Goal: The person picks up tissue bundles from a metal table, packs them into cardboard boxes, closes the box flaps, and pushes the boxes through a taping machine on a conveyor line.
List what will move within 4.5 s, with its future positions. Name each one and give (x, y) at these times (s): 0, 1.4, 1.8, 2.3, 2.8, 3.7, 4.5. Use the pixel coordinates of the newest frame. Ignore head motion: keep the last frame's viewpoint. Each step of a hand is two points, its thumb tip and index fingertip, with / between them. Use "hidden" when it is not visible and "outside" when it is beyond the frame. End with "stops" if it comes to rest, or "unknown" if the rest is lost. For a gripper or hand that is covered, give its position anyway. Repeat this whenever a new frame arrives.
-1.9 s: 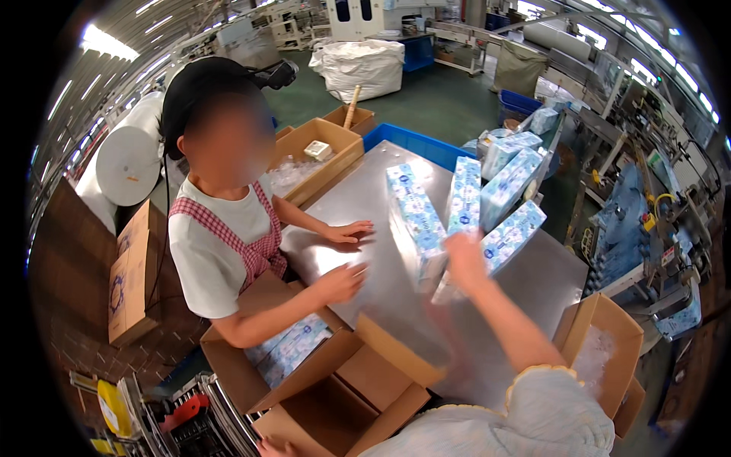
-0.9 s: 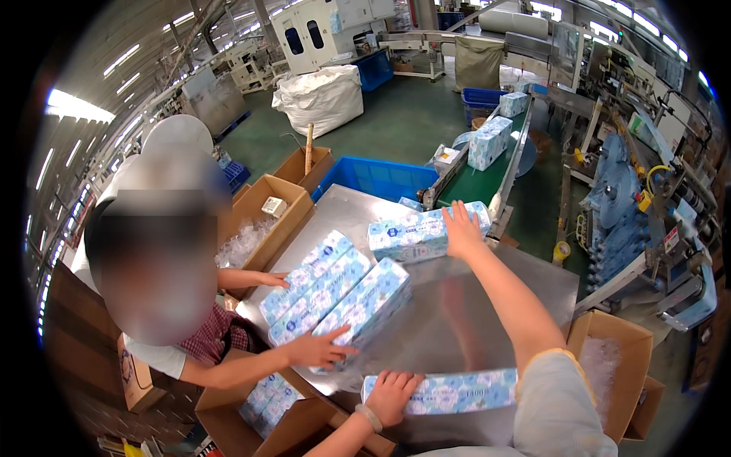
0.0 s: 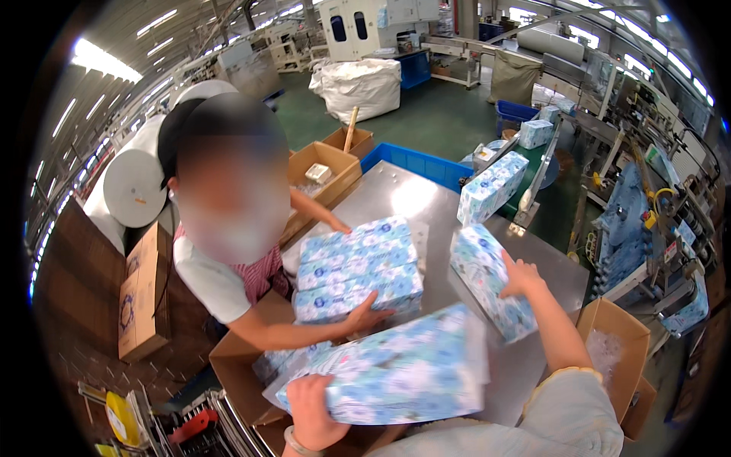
blue floral tissue bundle: (388, 368) (384, 422) (392, 410) (392, 410) (392, 410) hidden hidden
blue floral tissue bundle: (491, 280) (354, 415) (374, 392) (374, 392) (374, 392) hidden hidden
blue floral tissue bundle: (491, 187) (491, 187) (467, 239) (412, 293) (398, 294) (346, 429) (347, 392)
blue floral tissue bundle: (535, 134) (535, 134) (535, 134) (477, 201) (475, 264) (342, 362) (381, 429)
left hand: (349, 408)/(333, 377) (373, 446)/(368, 433) (376, 390)/(374, 377) (412, 323)/(405, 283) (377, 324)/(370, 294) (392, 445)/(379, 421) (367, 420)/(351, 400)
right hand: (505, 298)/(504, 250) (358, 405)/(349, 398) (457, 254)/(444, 234) (480, 209)/(486, 178) (478, 299)/(479, 253) (368, 381)/(384, 333) (409, 380)/(402, 371)

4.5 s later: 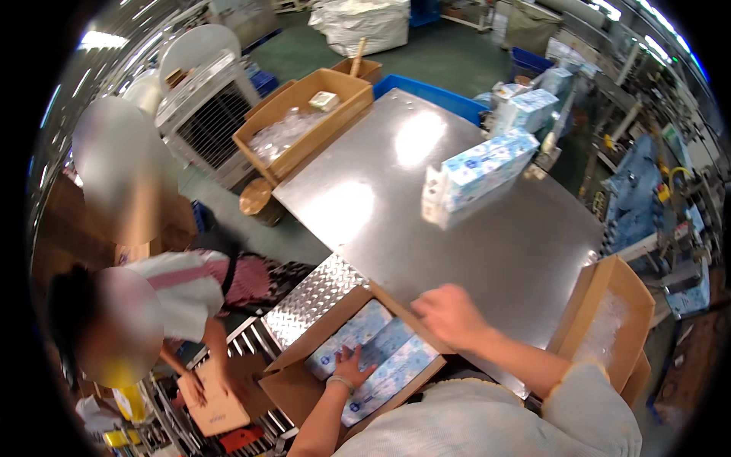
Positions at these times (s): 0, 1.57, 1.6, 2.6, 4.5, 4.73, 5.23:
blue floral tissue bundle: (480, 174) (480, 174) (480, 174) (480, 174) (480, 174) (490, 194) (508, 325)
blue floral tissue bundle: (528, 111) (528, 111) (528, 111) (528, 111) (476, 127) (472, 139) (524, 252)
small clear plastic packet: hidden (590, 357) (589, 356) (525, 353) hidden hidden hidden
left hand: (376, 368)/(358, 345) (359, 367)/(356, 359) (358, 368)/(355, 360) (430, 375)/(429, 357) (345, 354)/(340, 351) (379, 317)/(379, 310) (487, 327)/(513, 303)
right hand: (429, 323)/(421, 313) (587, 365)/(586, 367) (587, 364)/(586, 366) (535, 350)/(532, 352) (491, 169)/(491, 146) (461, 170)/(455, 139) (520, 288)/(522, 237)

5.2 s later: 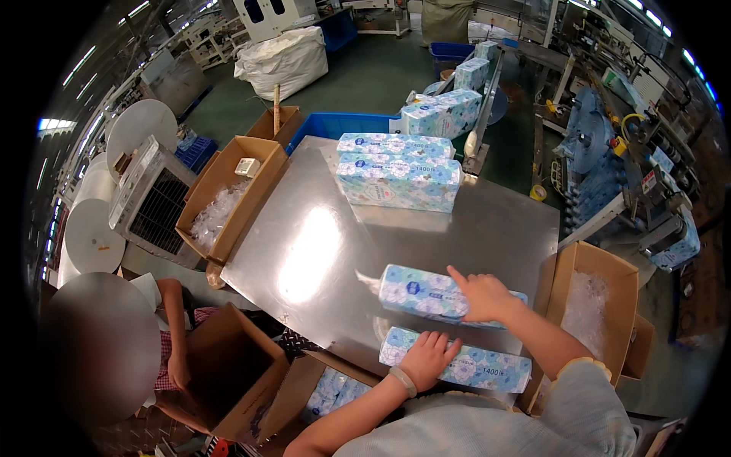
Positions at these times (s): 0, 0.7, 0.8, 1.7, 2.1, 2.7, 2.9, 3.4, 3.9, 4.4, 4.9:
cardboard box: (308, 402) (308, 402) (308, 402) (308, 402) (330, 432) outside outside outside outside outside outside
blue floral tissue bundle: (457, 361) (331, 414) (334, 416) (315, 389) outside outside outside hidden hidden hidden hidden
blue floral tissue bundle: (445, 295) (405, 365) (394, 374) (343, 403) outside outside outside hidden hidden hidden hidden
left hand: (435, 368)/(455, 339) (327, 450)/(303, 439) (329, 449)/(306, 436) (332, 424)/(302, 418) outside outside outside outside outside outside outside
right hand: (463, 320)/(452, 268) (447, 328)/(429, 325) (439, 335)/(421, 331) (339, 396)/(318, 374) (376, 375)/(373, 364) outside/(292, 455) outside/(297, 456) outside/(329, 433) (289, 456)/outside (235, 448)/(245, 437) outside

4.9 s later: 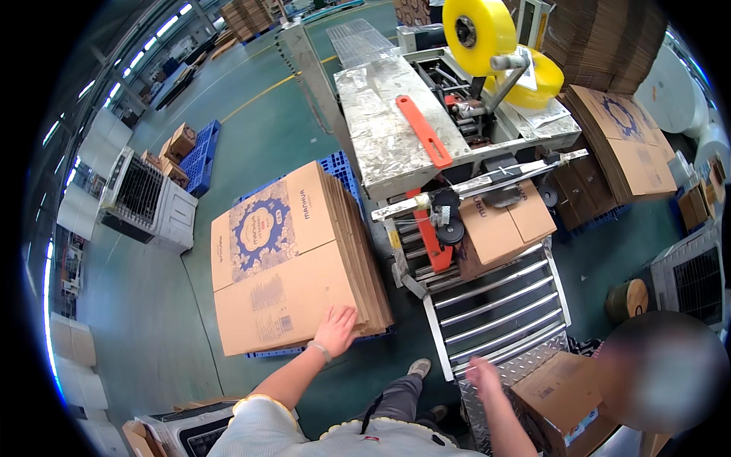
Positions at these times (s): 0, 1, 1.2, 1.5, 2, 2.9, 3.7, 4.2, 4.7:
cardboard box: (280, 260) (206, 348) outside outside outside outside outside (498, 396) outside
left hand: (354, 334)/(358, 313) outside unknown
right hand: (475, 360)/(473, 362) (482, 455)/(489, 447) outside outside outside outside outside outside outside

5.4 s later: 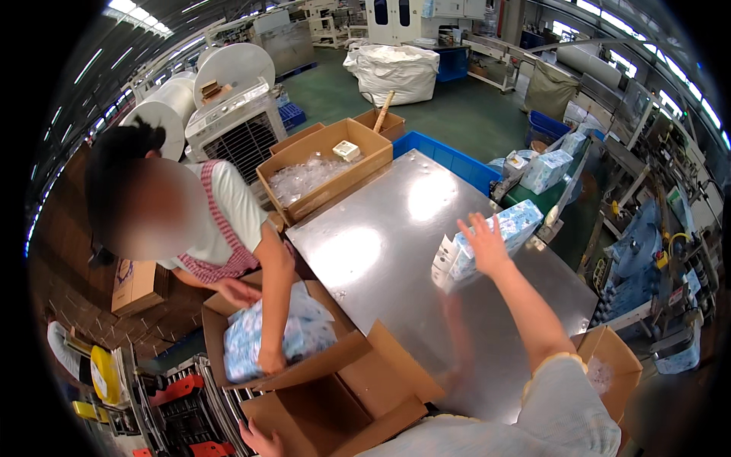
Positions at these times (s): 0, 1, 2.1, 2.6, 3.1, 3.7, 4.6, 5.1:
blue floral tissue bundle: (493, 242) (436, 300) (334, 435) (372, 427) (384, 404) (384, 404) hidden hidden
blue floral tissue bundle: (546, 170) (508, 220) (326, 419) (363, 400) (368, 387) (368, 387) hidden hidden
blue floral tissue bundle: hidden (567, 154) (567, 154) (567, 154) (493, 233) (419, 280) (289, 388) (332, 422)
blue floral tissue bundle: hidden hidden hidden (545, 173) (545, 173) (545, 173) (463, 330) outside
left hand: (270, 427)/(252, 417) (396, 328)/(416, 300) (377, 431)/(375, 411) (364, 447)/(353, 431) (346, 391)/(341, 381) (403, 316)/(398, 273) (321, 433)/(274, 410) (378, 445)/(369, 417)
right hand: (476, 248)/(463, 224) (473, 219)/(485, 217) (384, 409)/(370, 380) (371, 410)/(345, 404) (488, 241)/(474, 215) (457, 226)/(469, 206) (463, 333)/(463, 293) (338, 439)/(292, 438)

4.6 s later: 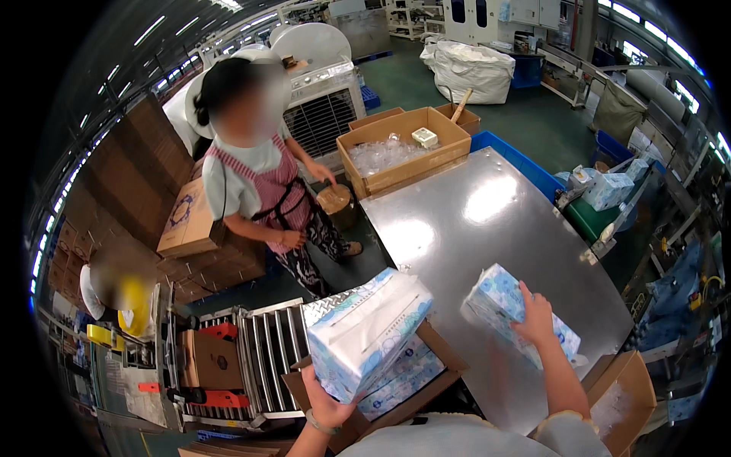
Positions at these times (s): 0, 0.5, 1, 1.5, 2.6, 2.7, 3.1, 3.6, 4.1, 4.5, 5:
blue floral tissue bundle: (365, 329) (377, 384) (383, 407) (400, 403) stops
blue floral tissue bundle: (523, 314) (319, 403) (379, 357) stops
small clear plastic packet: hidden hidden hidden hidden hidden hidden (572, 431) (575, 408) (423, 389) (394, 382) hidden
left hand: (365, 391)/(324, 360) (403, 422)/(402, 393) (398, 412)/(394, 389) (385, 385)/(381, 362) (370, 384)/(371, 375) (370, 384)/(371, 375) (367, 387)/(368, 380) (397, 398)/(405, 388) (399, 392)/(407, 388) (394, 391)/(394, 384) (383, 368)/(383, 363)
right hand: (515, 324)/(524, 285) (380, 400)/(341, 388) (374, 365)/(358, 360) (593, 407)/(604, 408) (561, 432)/(560, 434) (563, 432)/(562, 434) (567, 428)/(567, 426) (582, 410)/(578, 410) (442, 382)/(440, 379) (478, 368)/(475, 368) (540, 232)/(545, 217)

